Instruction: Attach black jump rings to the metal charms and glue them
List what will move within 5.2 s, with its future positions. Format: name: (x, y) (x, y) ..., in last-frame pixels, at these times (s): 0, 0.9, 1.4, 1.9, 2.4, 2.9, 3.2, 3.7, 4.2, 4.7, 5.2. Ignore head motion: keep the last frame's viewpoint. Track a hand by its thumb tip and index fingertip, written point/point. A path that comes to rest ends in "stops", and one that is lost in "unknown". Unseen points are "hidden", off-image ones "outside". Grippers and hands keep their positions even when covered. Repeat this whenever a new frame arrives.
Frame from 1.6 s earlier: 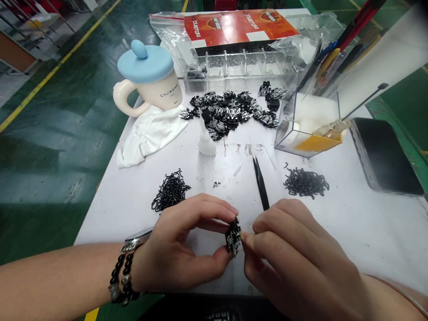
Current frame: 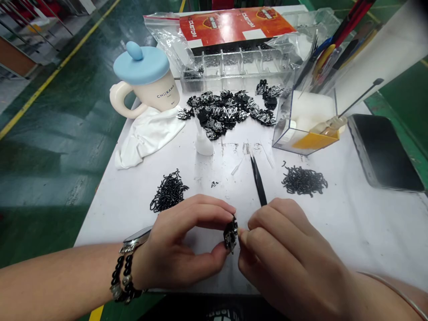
left hand: (219, 246)/(236, 222) (226, 250)/(237, 216) (232, 253)/(233, 212) (233, 254)/(232, 215) (232, 258)/(231, 215) (237, 253)/(231, 214) (236, 252)/(229, 213) (234, 250)/(231, 213) (231, 250)/(229, 212) (232, 255)/(227, 214) (233, 257)/(229, 217)
right hand: (251, 242)/(253, 264) (245, 237)/(248, 244) (238, 228)/(240, 235) (237, 234)/(235, 233) (234, 234)/(234, 233) (235, 238)/(235, 232) (235, 234)/(236, 231) (242, 225)/(241, 229) (243, 225)/(245, 234) (246, 225)/(246, 236) (236, 227)/(236, 234)

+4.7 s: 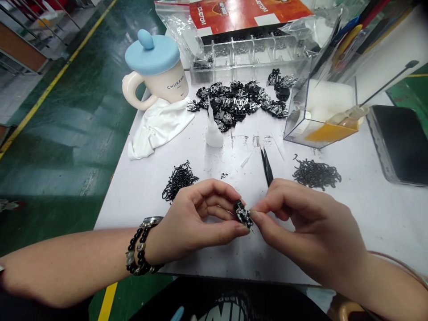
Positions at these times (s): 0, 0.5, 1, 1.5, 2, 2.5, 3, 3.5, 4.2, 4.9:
left hand: (244, 240)/(239, 202) (246, 242)/(242, 205) (245, 239)/(242, 204) (244, 243)/(239, 203) (240, 241)/(238, 201) (240, 242)/(238, 201) (241, 245)/(240, 203) (246, 237)/(239, 204) (241, 226)/(239, 200) (245, 236)/(243, 209)
right hand: (258, 212)/(258, 224) (249, 214)/(248, 221) (246, 216)/(246, 219) (247, 221)/(248, 219) (245, 213)/(245, 215) (247, 212)/(245, 215) (248, 214)/(247, 218) (249, 215)/(248, 219) (249, 213)/(246, 216) (259, 218)/(254, 217)

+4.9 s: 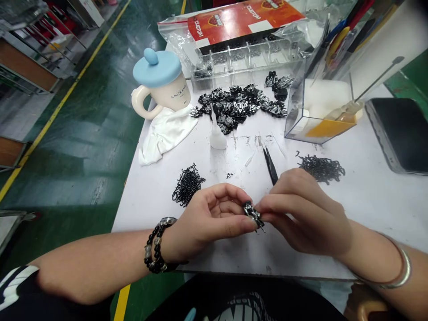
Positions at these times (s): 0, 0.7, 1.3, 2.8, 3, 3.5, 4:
left hand: (253, 228)/(249, 203) (252, 224)/(253, 198) (253, 229)/(252, 197) (251, 241)/(251, 207) (249, 240)/(248, 207) (254, 238)/(248, 206) (253, 237)/(246, 205)
right hand: (265, 211)/(260, 210) (265, 208)/(263, 212) (268, 209)/(265, 215) (271, 215)/(271, 227) (269, 215)/(266, 224) (262, 219)/(263, 225) (268, 219)/(263, 225)

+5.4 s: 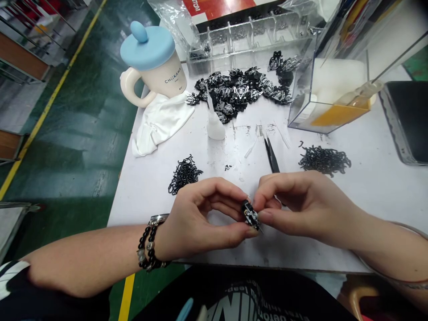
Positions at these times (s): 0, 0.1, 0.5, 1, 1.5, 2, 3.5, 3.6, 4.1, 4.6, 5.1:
black and silver metal charm: (251, 216) (251, 216) (251, 216) (249, 216) (249, 217) (247, 212) (248, 206) (249, 206) (247, 202) stops
left hand: (250, 239)/(251, 202) (250, 240)/(252, 202) (254, 242)/(250, 203) (253, 240)/(248, 202) (249, 239)/(246, 203) (251, 235)/(242, 201) (250, 225)/(246, 193) (250, 225)/(246, 194) (247, 219)/(244, 190) (249, 223)/(244, 193) (248, 223)/(244, 191)
right hand: (255, 218)/(254, 217) (257, 216)/(254, 216) (256, 216)/(255, 217) (255, 220)/(252, 214) (258, 220)/(258, 215) (254, 213)/(255, 213) (253, 206)/(253, 209) (254, 203)/(253, 209) (255, 203)/(253, 208) (263, 208)/(260, 209) (265, 200)/(258, 207)

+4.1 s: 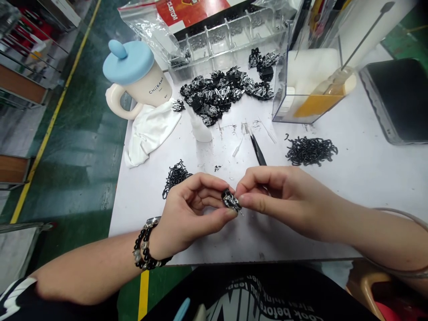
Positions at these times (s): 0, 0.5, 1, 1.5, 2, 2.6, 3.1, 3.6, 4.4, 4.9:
left hand: (234, 217)/(227, 190) (235, 221)/(228, 192) (235, 221)/(227, 190) (235, 225)/(231, 193) (238, 220)/(234, 189) (237, 217)/(238, 188) (236, 217)/(236, 187) (237, 222)/(232, 190) (237, 221)/(230, 190) (238, 225)/(230, 193)
right hand: (237, 201)/(238, 206) (245, 205)/(243, 207) (247, 197)/(241, 205) (247, 202)/(250, 210) (249, 196)/(253, 210) (249, 195)/(256, 211) (252, 195)/(256, 209) (252, 196)/(250, 206) (250, 197)/(251, 209) (250, 202)/(255, 216)

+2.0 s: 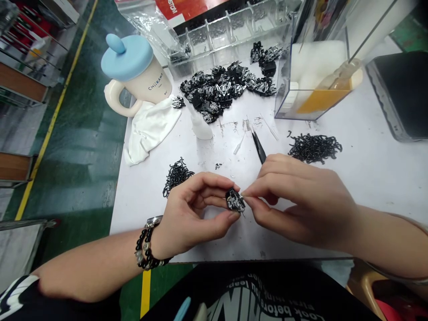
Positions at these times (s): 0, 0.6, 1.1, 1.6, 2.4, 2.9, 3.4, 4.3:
black and silver metal charm: (235, 201) (235, 201) (236, 198) (236, 199) (236, 199) (236, 203) (236, 205) (231, 192)
left hand: (239, 218)/(236, 187) (238, 216)/(239, 186) (237, 216)/(238, 185) (238, 221)/(233, 188) (238, 220)/(231, 188) (239, 224)/(232, 191) (237, 229)/(232, 193) (233, 208)/(237, 179)
right hand: (250, 195)/(255, 208) (251, 193)/(258, 210) (253, 193)/(257, 208) (254, 194)/(251, 205) (252, 196)/(253, 207) (252, 201)/(257, 215) (253, 204)/(261, 219) (251, 210)/(243, 210)

